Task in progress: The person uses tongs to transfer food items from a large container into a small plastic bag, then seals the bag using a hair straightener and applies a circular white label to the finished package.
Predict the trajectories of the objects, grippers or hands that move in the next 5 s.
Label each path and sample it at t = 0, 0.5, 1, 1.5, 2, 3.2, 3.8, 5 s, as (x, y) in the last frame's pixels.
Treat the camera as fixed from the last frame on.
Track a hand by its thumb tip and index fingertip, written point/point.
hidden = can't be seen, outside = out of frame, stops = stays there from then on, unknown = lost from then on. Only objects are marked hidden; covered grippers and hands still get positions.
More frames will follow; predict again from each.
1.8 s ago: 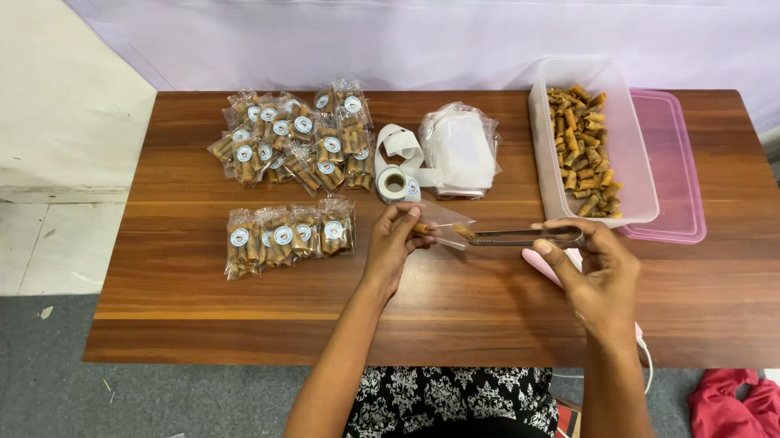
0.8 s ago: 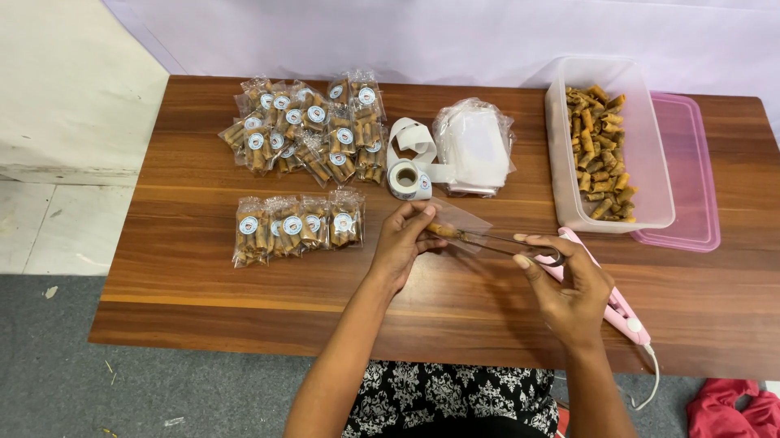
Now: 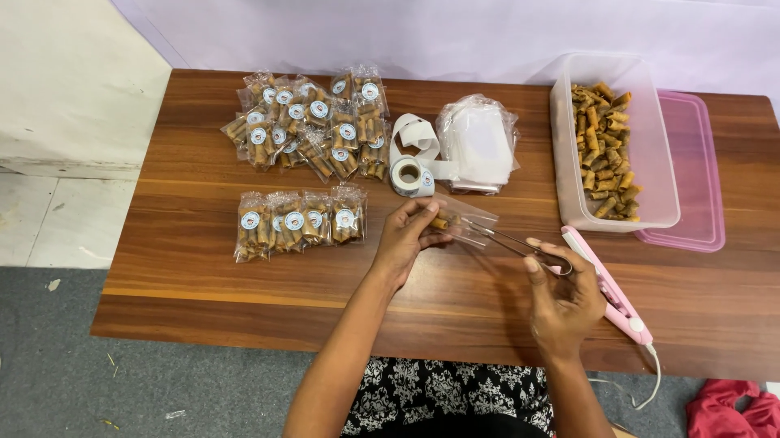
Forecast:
metal tongs: (518, 247) (514, 241) (501, 235) (541, 236) (613, 219) (625, 143) (638, 122) (662, 190)
small clear plastic bag with snacks: (462, 224) (464, 224) (457, 226) (458, 218) (475, 223) (517, 222) (516, 223) (509, 229)
left hand: (437, 206)/(445, 203) (438, 207)/(448, 206) (433, 208)/(438, 208) (437, 207)/(438, 207) (453, 210)/(456, 210) (497, 202)/(497, 205) (496, 202)/(497, 205) (492, 214)/(494, 215)
right hand: (527, 257)/(545, 251) (525, 250)/(544, 239) (516, 246)/(531, 235) (555, 246)/(574, 233) (622, 230)/(650, 219) (632, 151)/(652, 142) (627, 133)/(647, 116) (676, 195)/(700, 184)

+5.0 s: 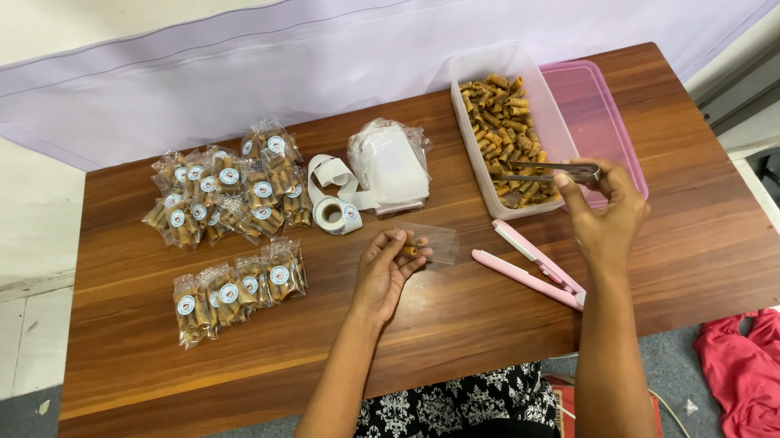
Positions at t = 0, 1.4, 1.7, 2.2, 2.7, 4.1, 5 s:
metal tongs: (547, 173) (458, 256) (440, 264) (412, 265) (418, 262) (413, 252) (411, 246)
small clear plastic bag with snacks: (425, 246) (360, 259) (360, 263) (365, 264) (368, 260) (369, 259) (357, 259)
small fried snack roll: (498, 170) (390, 257) (376, 266) (357, 257) hidden hidden hidden
left hand: (405, 236)/(408, 236) (333, 255)/(340, 252) (335, 258)/(342, 255) (338, 257)/(345, 253) (340, 255)/(346, 255) (346, 261)/(350, 256) (339, 258)/(345, 249)
right hand: (560, 175)/(577, 160) (475, 260)/(488, 243) (456, 270)/(467, 253) (421, 274)/(436, 260) (427, 270)/(443, 252) (428, 257)/(441, 244) (428, 246)/(439, 230)

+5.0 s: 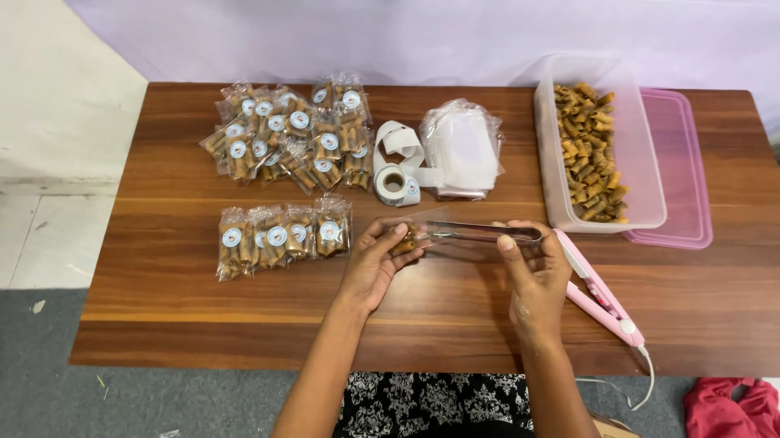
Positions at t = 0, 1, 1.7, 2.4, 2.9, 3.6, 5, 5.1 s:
metal tongs: (485, 232) (654, 229) (642, 207) (624, 202) (636, 172) (639, 164) (542, 224) (539, 223)
small clear plastic bag with snacks: (419, 232) (439, 235) (489, 216) (489, 219) (490, 219) (493, 221) (455, 233) (454, 231)
small fried snack roll: hidden hidden hidden hidden hidden (585, 153) (482, 230) (480, 229)
left hand: (403, 228)/(408, 220) (434, 237)/(436, 224) (475, 212)/(478, 201) (474, 213)/(477, 203) (474, 214)/(476, 205) (475, 215)/(478, 207) (443, 222)/(443, 215) (443, 223)/(442, 215)
right hand: (504, 237)/(518, 223) (667, 244)/(693, 230) (634, 212)/(653, 197) (611, 212)/(630, 191) (630, 178)/(663, 164) (646, 168)/(667, 163) (555, 218)/(569, 209) (551, 217)/(564, 207)

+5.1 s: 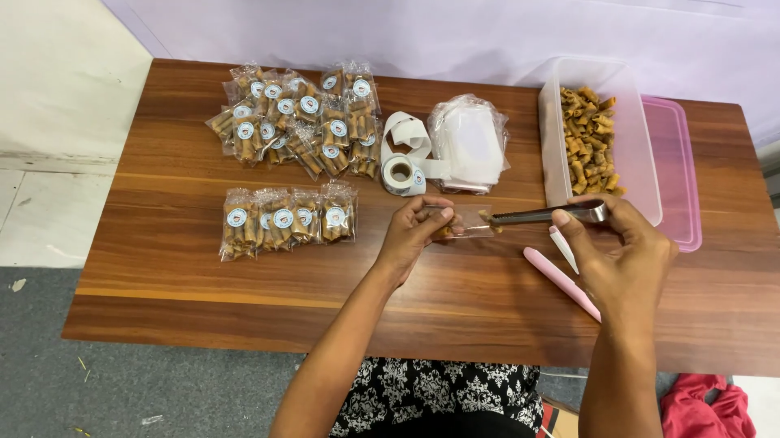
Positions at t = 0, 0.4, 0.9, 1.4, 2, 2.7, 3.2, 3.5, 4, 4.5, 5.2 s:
metal tongs: (548, 215) (529, 217) (520, 219) (529, 219) (524, 215) (521, 208) (515, 209) (515, 212) (527, 216) (528, 219) (517, 220)
small fried snack roll: (490, 220) (462, 219) (457, 220) (463, 220) hidden hidden hidden hidden hidden hidden hidden
right hand: (561, 210)/(574, 201) (540, 217)/(555, 202) (528, 220)/(541, 208) (541, 214)/(554, 206) (539, 209)/(544, 200) (539, 204)/(547, 197) (533, 208)/(549, 193) (537, 211)/(553, 197) (539, 223)/(556, 207) (544, 225)/(560, 210) (535, 217)/(545, 210)

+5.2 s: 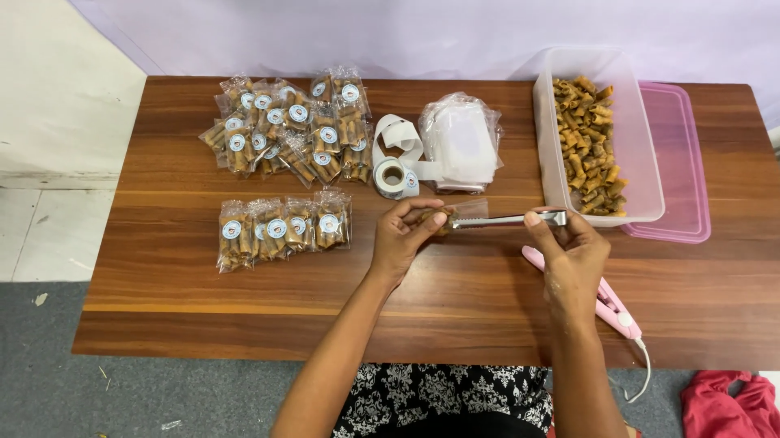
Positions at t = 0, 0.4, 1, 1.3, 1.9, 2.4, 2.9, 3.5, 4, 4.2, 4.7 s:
metal tongs: (508, 220) (511, 218) (511, 213) (506, 213) (529, 222) (575, 233) (714, 196) (677, 187) (679, 178) (661, 176) (667, 161)
small clear plastic bag with snacks: (457, 217) (458, 231) (451, 232) (452, 230) (443, 232) (462, 230) (524, 213) (515, 208) (515, 211) stops
left hand: (447, 213)/(441, 198) (448, 218)/(447, 207) (448, 225)/(449, 219) (449, 225)/(449, 217) (442, 217)/(444, 206) (448, 229)/(456, 213) (510, 213)/(516, 198) (499, 209)/(504, 193) (499, 210)/(506, 195) stops
right hand: (526, 216)/(537, 208) (523, 207)/(535, 196) (523, 209)/(530, 196) (526, 209)/(534, 197) (546, 232)/(564, 214) (591, 243)/(614, 220) (721, 207)/(755, 197) (667, 192)/(696, 182) (671, 182)/(702, 171) (653, 182)/(680, 171) (662, 167)/(691, 154)

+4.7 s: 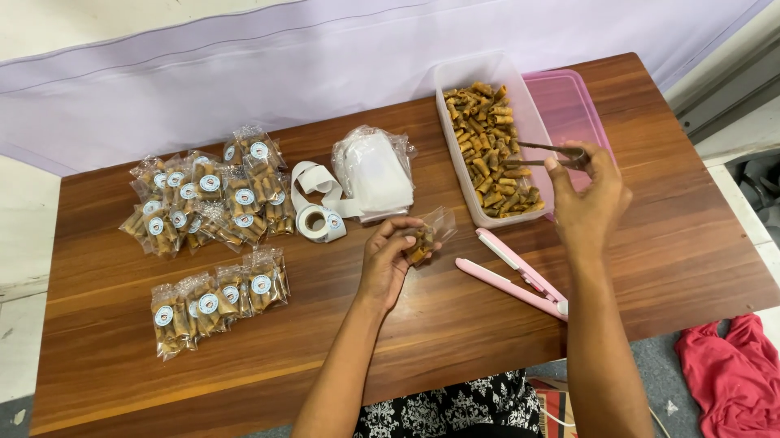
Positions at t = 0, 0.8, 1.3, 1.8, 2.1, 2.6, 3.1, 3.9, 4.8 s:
metal tongs: (547, 156) (553, 141) (537, 137) (558, 168) (505, 227) (446, 259) (418, 268) (419, 272) (410, 268)
small clear plastic bag with snacks: (429, 236) (431, 237) (430, 239) (419, 242) (389, 260) (362, 284) (359, 291) (356, 296) (353, 285)
small fried snack roll: hidden hidden (505, 136) (495, 154) (437, 225) (390, 277) (367, 288) (362, 294) (353, 285)
left hand: (413, 239)/(418, 223) (415, 240)/(420, 227) (417, 241)/(420, 228) (407, 237)/(410, 229) (376, 258)/(373, 249) (349, 282)/(350, 268) (349, 287)/(351, 274) (350, 291)/(349, 277) (341, 278)/(336, 260)
right hand: (546, 162)/(564, 145) (555, 144)/(573, 132) (543, 143)/(556, 123) (571, 171)/(586, 160) (523, 232)/(537, 210) (460, 259)/(465, 237) (431, 267)/(435, 241) (436, 275)/(438, 249) (427, 263)/(437, 250)

